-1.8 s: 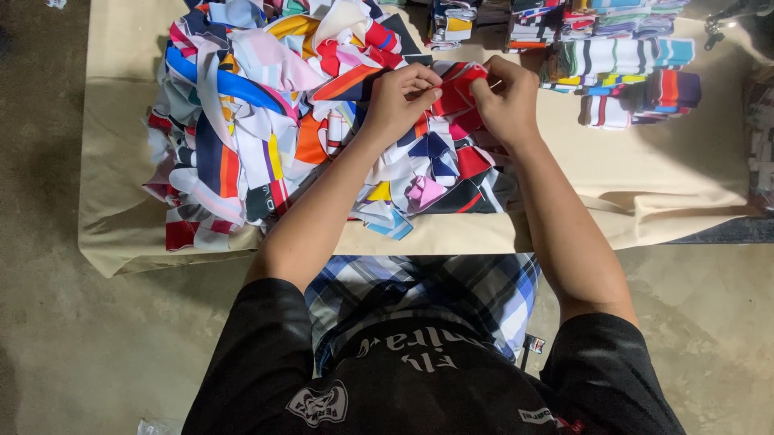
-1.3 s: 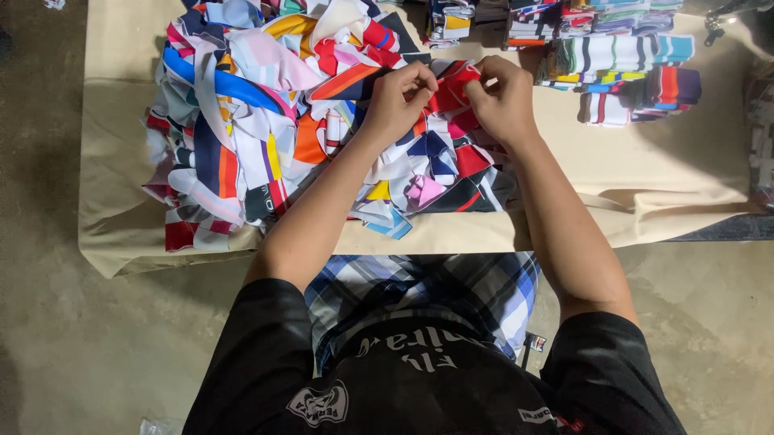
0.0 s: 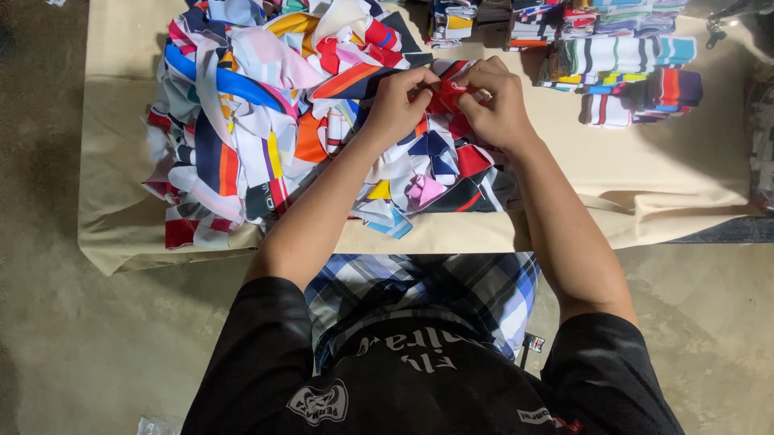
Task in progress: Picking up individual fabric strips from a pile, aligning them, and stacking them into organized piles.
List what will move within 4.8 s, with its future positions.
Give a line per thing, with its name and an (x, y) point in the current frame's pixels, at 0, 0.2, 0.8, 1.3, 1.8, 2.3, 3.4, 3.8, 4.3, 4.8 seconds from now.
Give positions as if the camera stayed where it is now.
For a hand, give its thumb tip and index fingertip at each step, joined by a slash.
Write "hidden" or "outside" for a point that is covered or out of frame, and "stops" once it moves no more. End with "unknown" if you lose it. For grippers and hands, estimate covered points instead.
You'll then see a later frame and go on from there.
left hand: (429, 94)/(439, 89) (429, 92)/(437, 89) (424, 96)/(434, 93) (426, 96)/(438, 87) (440, 91)/(438, 91) (451, 104)/(444, 98) (443, 102)/(440, 96) (440, 108)/(436, 108) (444, 111)/(438, 111) (442, 104)/(445, 75)
right hand: (465, 101)/(456, 90) (465, 93)/(457, 88) (470, 87)/(462, 86) (464, 99)/(457, 86) (453, 100)/(455, 79) (460, 101)/(461, 88) (463, 99)/(460, 90) (457, 105)/(453, 96) (460, 106)/(451, 73) (465, 88)/(460, 84)

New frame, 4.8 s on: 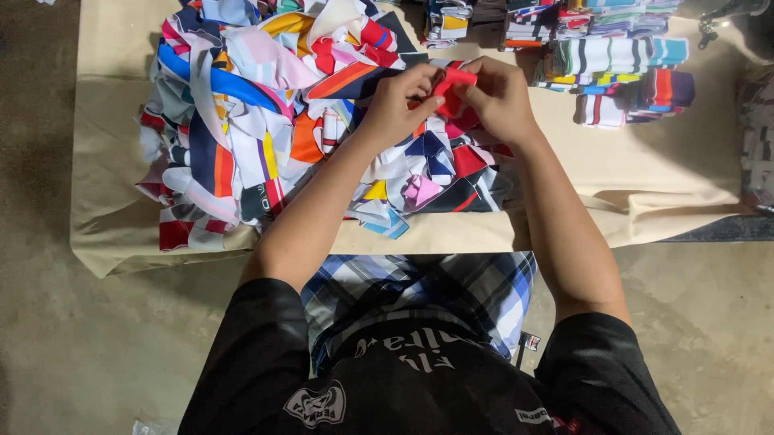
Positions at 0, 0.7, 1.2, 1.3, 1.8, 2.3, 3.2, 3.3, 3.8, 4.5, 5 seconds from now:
red fabric strip: (453, 87) (441, 84) (442, 85) (446, 84) (447, 91) (444, 82) (443, 86) (440, 86) (436, 86) (549, 97) (573, 121)
left hand: (439, 103)/(442, 74) (433, 89)/(443, 81) (426, 94)/(431, 72) (428, 97)/(431, 74) (437, 85)/(444, 91) (435, 79)/(436, 88) (440, 78)/(425, 103) (444, 81)/(432, 112) (440, 79)/(432, 110) (448, 98)/(437, 112) (452, 102)/(457, 96)
right hand: (462, 86)/(457, 83) (439, 92)/(437, 84) (450, 95)/(441, 78) (453, 90)/(442, 78) (452, 86)/(436, 76) (439, 87)/(437, 88) (447, 79)/(443, 83) (445, 82)/(448, 89) (444, 79)/(435, 87) (569, 87)/(562, 84) (589, 117)/(587, 117)

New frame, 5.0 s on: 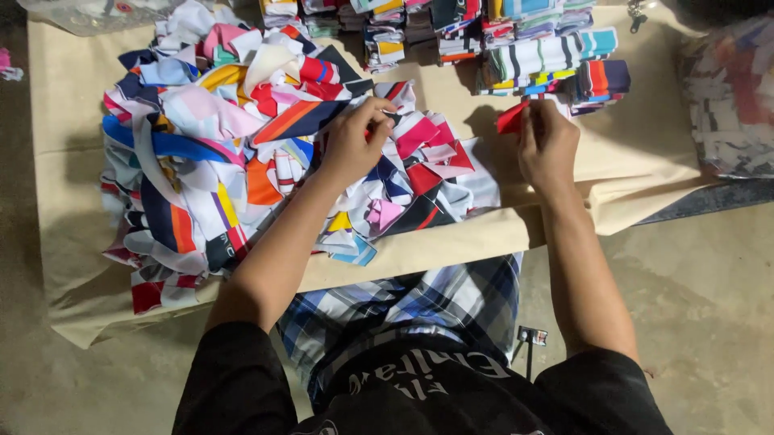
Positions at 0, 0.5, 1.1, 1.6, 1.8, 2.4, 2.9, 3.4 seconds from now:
red fabric strip: (512, 117) (511, 119) (510, 113) (512, 114) (513, 111) (523, 111) (518, 108) (455, 77)
left hand: (389, 121)/(393, 114) (493, 142)/(483, 126) (504, 112)/(508, 109) (504, 116)/(511, 109) (517, 113)/(526, 89) (517, 123)/(517, 110) (515, 120)/(510, 98) (447, 82)/(448, 75)

